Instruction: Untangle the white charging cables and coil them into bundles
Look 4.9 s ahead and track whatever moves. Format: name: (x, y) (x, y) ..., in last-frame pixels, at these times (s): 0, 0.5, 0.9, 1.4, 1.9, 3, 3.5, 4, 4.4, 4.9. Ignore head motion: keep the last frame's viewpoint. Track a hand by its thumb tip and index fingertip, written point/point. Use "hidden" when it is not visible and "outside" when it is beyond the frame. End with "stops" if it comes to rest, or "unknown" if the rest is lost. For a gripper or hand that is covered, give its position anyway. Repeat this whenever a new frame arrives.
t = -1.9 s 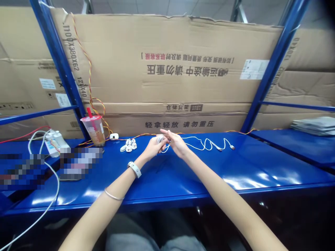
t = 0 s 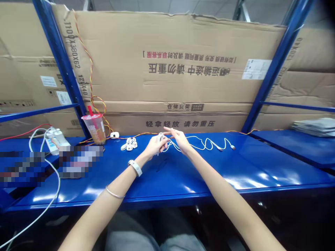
white charging cable: (161, 138) (158, 136) (159, 139) (157, 141) (153, 144) (159, 144) (171, 139) (187, 142) (191, 143) (187, 145)
black twist tie: hidden hidden (167, 136) (169, 135) (165, 158) (162, 166) stops
left hand: (170, 138)/(169, 142) (166, 136)/(165, 140) (167, 140)/(165, 144) (168, 141)/(167, 144) (161, 135)/(160, 139) (155, 133)/(161, 140) (154, 138)/(155, 136) (153, 139)/(152, 137) (146, 138)/(147, 137) (148, 143)/(150, 141)
right hand: (170, 128)/(163, 127) (169, 129)/(164, 137) (168, 131)/(168, 140) (170, 134)/(172, 139) (165, 150)/(168, 155) (162, 142)/(163, 144) (192, 121)/(192, 122) (226, 123)/(226, 126) unknown

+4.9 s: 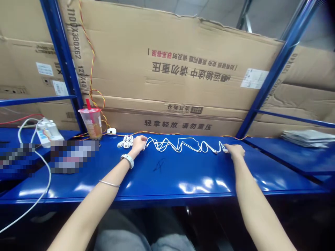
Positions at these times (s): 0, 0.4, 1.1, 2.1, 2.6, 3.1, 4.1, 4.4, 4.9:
white charging cable: hidden hidden (138, 137) (165, 134) (165, 137) (160, 140) (162, 133) (156, 129) (156, 131)
left hand: (146, 141)/(148, 140) (135, 139)/(134, 139) (137, 137)/(136, 140) (164, 140)/(163, 136) (161, 139)/(161, 139) (157, 139)/(161, 140) (166, 139)/(164, 138) (163, 133)/(162, 135) unknown
right hand: (224, 145)/(228, 147) (225, 138)/(226, 136) (174, 129)/(172, 129) (162, 138)/(161, 137) (160, 139)/(160, 139) (161, 137)/(161, 141) (165, 141)/(164, 137) (165, 143)/(167, 138) (173, 141)/(174, 136)

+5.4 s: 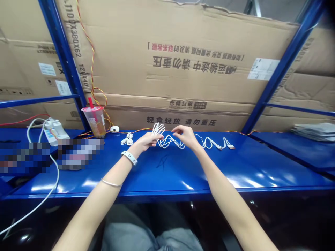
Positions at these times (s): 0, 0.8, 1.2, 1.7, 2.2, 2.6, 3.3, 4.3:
white charging cable: (158, 130) (163, 150) (165, 160) (159, 156) (163, 157) (162, 157) (161, 156) (154, 156)
black twist tie: (168, 130) (170, 149) hidden hidden hidden hidden hidden hidden
left hand: (164, 136)/(163, 138) (166, 158)/(160, 160) (161, 165)/(160, 166) (164, 163)/(157, 163) (161, 166)/(159, 161) (160, 165)/(158, 162) (159, 165)/(156, 162) (150, 149)/(162, 153)
right hand: (174, 134)/(172, 133) (176, 148)/(172, 151) (171, 154)/(169, 157) (174, 158)/(167, 154) (168, 162)/(163, 158) (169, 160)/(169, 161) (170, 160)/(169, 161) (161, 158)/(160, 158)

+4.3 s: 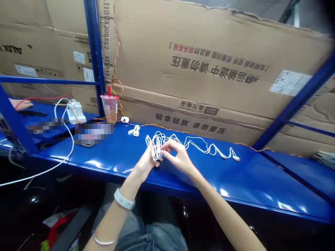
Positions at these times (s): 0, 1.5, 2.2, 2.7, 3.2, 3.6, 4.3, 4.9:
white charging cable: (157, 148) (178, 131) (195, 143) (190, 143) (190, 143) hidden hidden hidden
white charging cable: (137, 130) hidden hidden hidden (138, 129) (141, 129) (167, 131) (150, 121)
left hand: (154, 140)/(164, 147) (149, 119)/(151, 124) (156, 130)/(153, 132) (152, 133)/(152, 136) (140, 134)/(138, 130) (141, 132)/(138, 133) (163, 135)/(162, 134) (156, 123)/(152, 123)

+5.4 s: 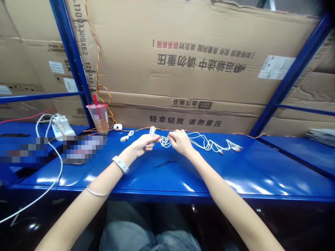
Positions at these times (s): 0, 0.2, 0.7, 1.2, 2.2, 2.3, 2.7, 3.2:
white charging cable: (152, 133) (155, 135) (157, 152) (163, 157) (161, 143) (158, 144) (163, 141) (165, 139)
black twist tie: (164, 136) (166, 138) (167, 162) (170, 163) (167, 164) stops
left hand: (160, 136)/(160, 139) (162, 139)/(163, 141) (161, 162)/(158, 164) (163, 165)/(161, 164) (166, 145)/(163, 148) (163, 136)/(164, 142) (161, 132)/(167, 137) (160, 136)/(164, 137)
right hand: (169, 136)/(171, 141) (169, 134)/(170, 139) (177, 158)/(178, 160) (178, 160)/(180, 162) (178, 144)/(177, 147) (174, 140)/(174, 143) (166, 143)/(168, 145) (175, 140)/(176, 141)

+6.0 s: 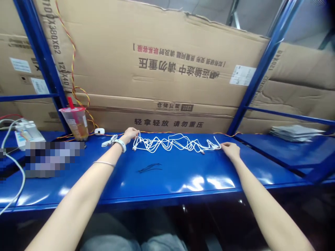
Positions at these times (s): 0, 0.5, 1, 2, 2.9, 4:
white charging cable: (109, 142) (109, 140) (110, 139) (145, 137) (145, 138) (142, 144)
right hand: (220, 146)/(221, 146) (238, 142)/(236, 138) (200, 126)/(197, 121) (147, 138)/(148, 141) (147, 141)/(145, 142) (147, 142)/(148, 143)

